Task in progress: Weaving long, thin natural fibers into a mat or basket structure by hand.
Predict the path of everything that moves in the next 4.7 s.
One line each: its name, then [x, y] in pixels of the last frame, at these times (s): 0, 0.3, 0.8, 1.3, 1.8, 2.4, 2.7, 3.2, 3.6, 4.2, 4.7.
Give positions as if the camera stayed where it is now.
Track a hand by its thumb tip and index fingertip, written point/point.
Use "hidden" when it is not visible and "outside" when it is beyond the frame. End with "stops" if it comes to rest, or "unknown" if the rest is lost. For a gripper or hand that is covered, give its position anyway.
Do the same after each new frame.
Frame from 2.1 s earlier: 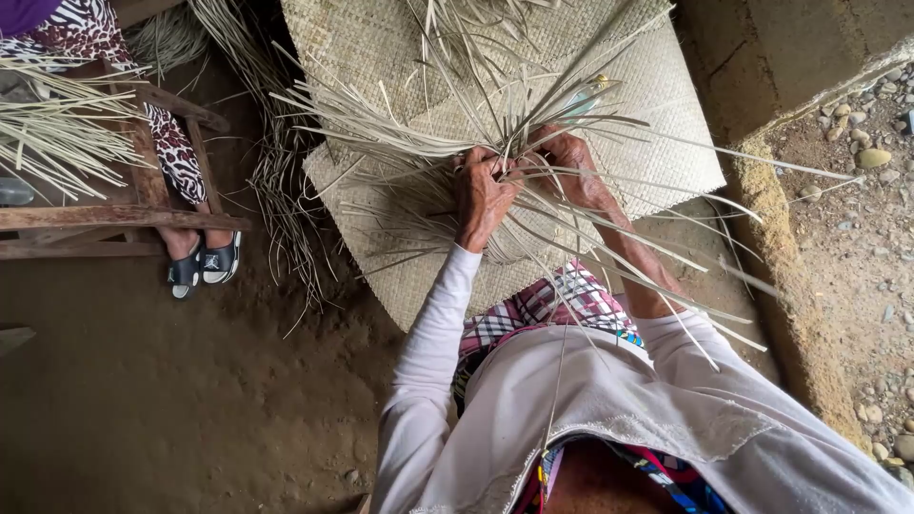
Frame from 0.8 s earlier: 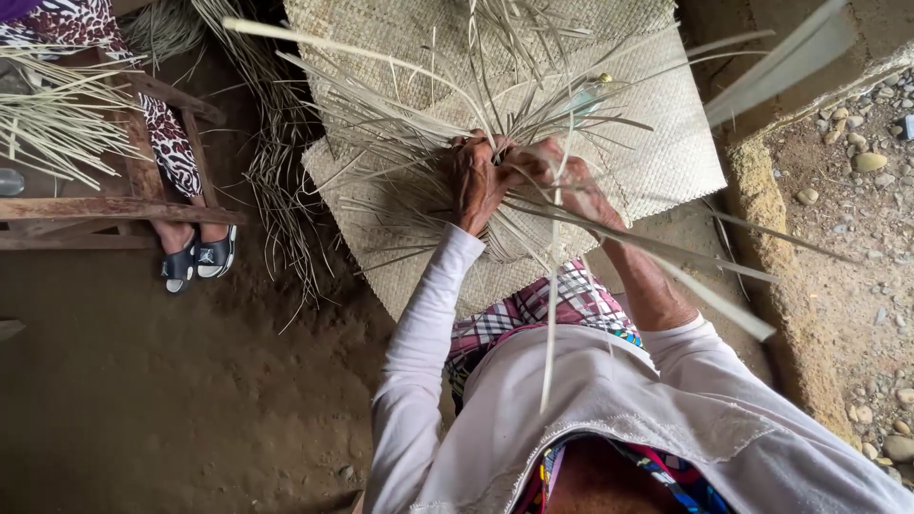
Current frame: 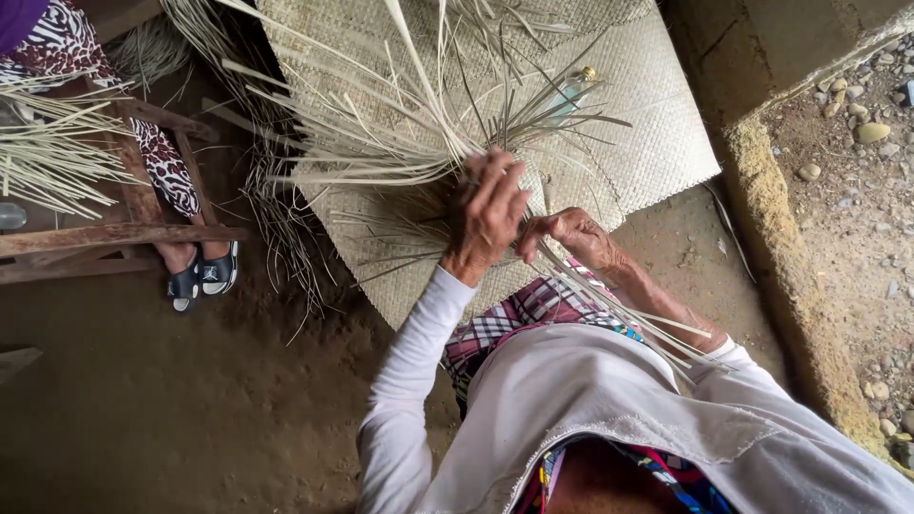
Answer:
left hand: [533, 187]/[525, 162] [548, 217]/[538, 196] [550, 230]/[544, 211] [552, 226]/[541, 212] [556, 223]/[540, 189] [550, 211]/[533, 175] [550, 216]/[535, 176] [543, 214]/[532, 184] [415, 83]/[427, 75] [505, 145]/[510, 134] [502, 187]/[514, 173]
right hand: [558, 220]/[528, 253] [551, 185]/[540, 196] [515, 163]/[509, 170] [513, 170]/[508, 167] [511, 158]/[519, 161] [517, 169]/[513, 161] [516, 162]/[517, 157] [547, 135]/[551, 152] [587, 157]/[562, 118] [498, 165]/[512, 150] [513, 159]/[511, 155]

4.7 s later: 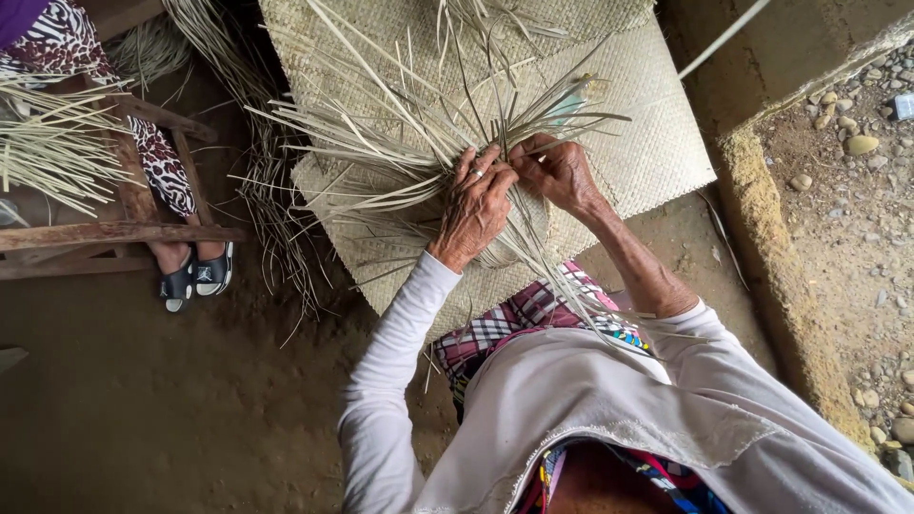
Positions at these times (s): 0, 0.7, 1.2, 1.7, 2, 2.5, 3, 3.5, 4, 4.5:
left hand: [502, 190]/[515, 176] [531, 266]/[539, 268] [462, 219]/[452, 204] [479, 204]/[465, 209] [462, 202]/[463, 202] [476, 208]/[466, 194] [472, 209]/[466, 197] [478, 209]/[470, 197] [475, 212]/[470, 202] [474, 212]/[466, 194]
right hand: [514, 162]/[511, 158] [509, 182]/[492, 179] [507, 187]/[488, 190] [498, 190]/[474, 197] [492, 194]/[471, 193] [501, 185]/[491, 169] [550, 231]/[526, 178] [477, 221]/[465, 201] [465, 200]/[468, 180] [479, 222]/[477, 212]

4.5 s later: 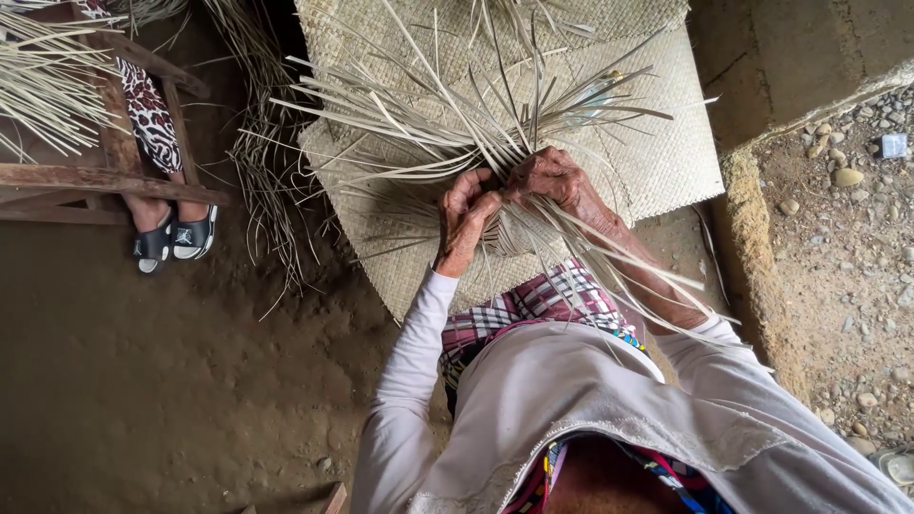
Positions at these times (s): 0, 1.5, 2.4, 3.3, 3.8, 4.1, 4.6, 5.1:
left hand: [500, 196]/[493, 178] [500, 178]/[490, 164] [504, 178]/[503, 173] [504, 181]/[498, 174] [512, 179]/[501, 169] [513, 170]/[499, 159] [498, 167]/[493, 167] [506, 171]/[502, 161]
right hand: [509, 205]/[507, 195] [512, 190]/[515, 180] [515, 176]/[519, 150] [519, 165]/[531, 168] [526, 174]/[532, 169] [524, 176]/[524, 169] [527, 174]/[531, 172] [532, 158]/[536, 144]

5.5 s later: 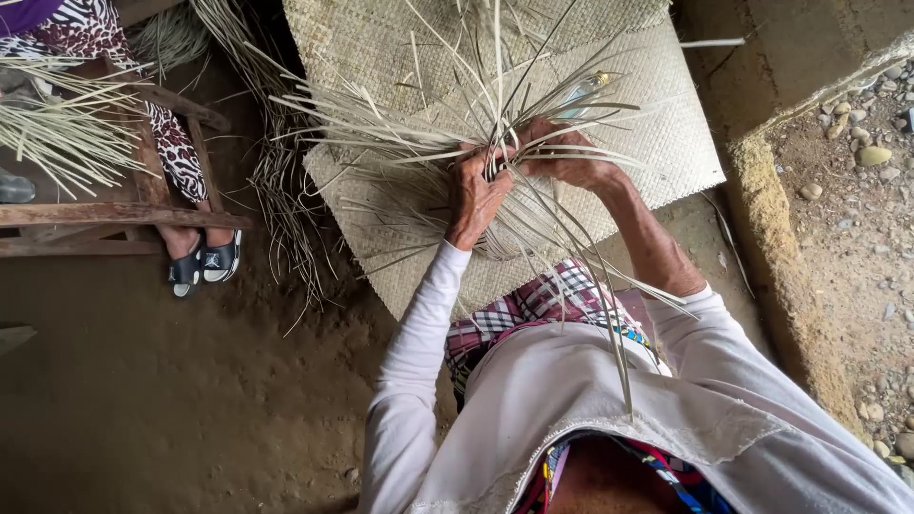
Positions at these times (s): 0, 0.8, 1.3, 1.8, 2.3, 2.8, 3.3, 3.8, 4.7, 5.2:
left hand: [502, 177]/[509, 155] [496, 177]/[498, 172] [510, 165]/[487, 152] [507, 165]/[500, 157] [506, 164]/[502, 163] [504, 165]/[497, 167] [482, 167]/[486, 165] [498, 176]/[495, 164] [495, 171]/[495, 167] [434, 123]/[401, 101]
right hand: [518, 173]/[520, 157] [511, 161]/[515, 157] [511, 155]/[521, 155] [533, 151]/[537, 158] [530, 161]/[533, 162] [541, 225]/[533, 238] [553, 233]/[542, 233] [531, 171]/[525, 168] [526, 180]/[531, 177] [582, 207]/[545, 251]

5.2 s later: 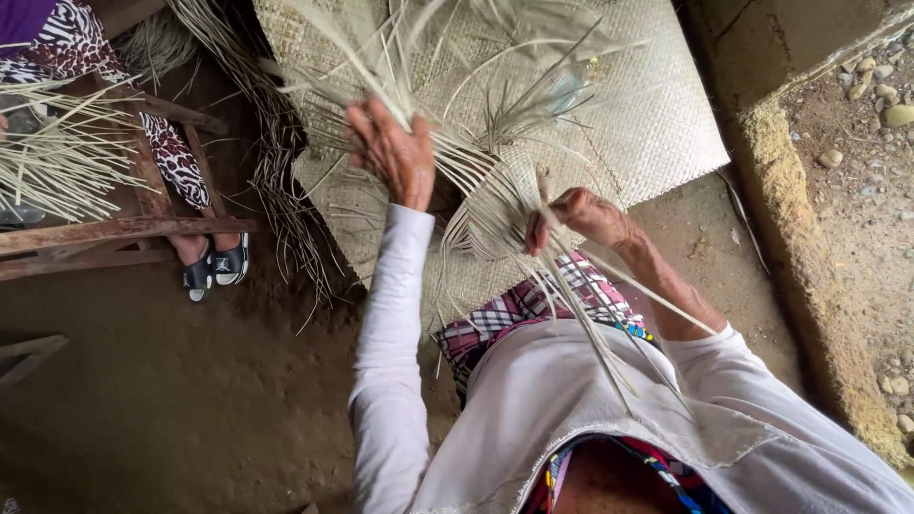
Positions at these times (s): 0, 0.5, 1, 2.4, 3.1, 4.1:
left hand: [418, 116]/[381, 97] [529, 177]/[515, 152] [536, 182]/[526, 167] [542, 186]/[526, 166] [470, 165]/[467, 171] [468, 187]/[462, 171]
right hand: [572, 199]/[538, 244] [566, 195]/[533, 239] [510, 141]/[515, 138] [504, 138]/[517, 145] [534, 158]/[535, 154] [498, 158]/[496, 144]

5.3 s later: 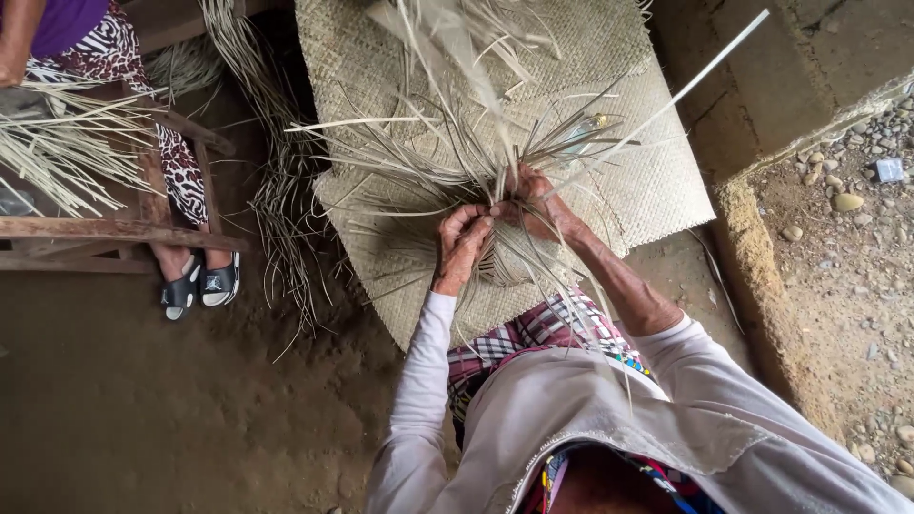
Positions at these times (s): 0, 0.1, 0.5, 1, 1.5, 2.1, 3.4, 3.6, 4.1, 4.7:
left hand: [492, 219]/[492, 212] [491, 220]/[490, 210] [503, 211]/[491, 197] [501, 208]/[491, 187] [497, 211]/[490, 194] [491, 206]/[488, 203] [491, 198]/[493, 192] [496, 196]/[491, 187] [491, 194]/[488, 189] [506, 199]/[486, 186]
right hand: [490, 213]/[494, 202] [491, 220]/[497, 216] [500, 200]/[500, 198] [495, 212]/[492, 181] [494, 214]/[497, 197] [502, 223]/[498, 215] [510, 210]/[510, 203] [524, 201]/[516, 197] [513, 201]/[513, 195] [507, 193]/[511, 185]

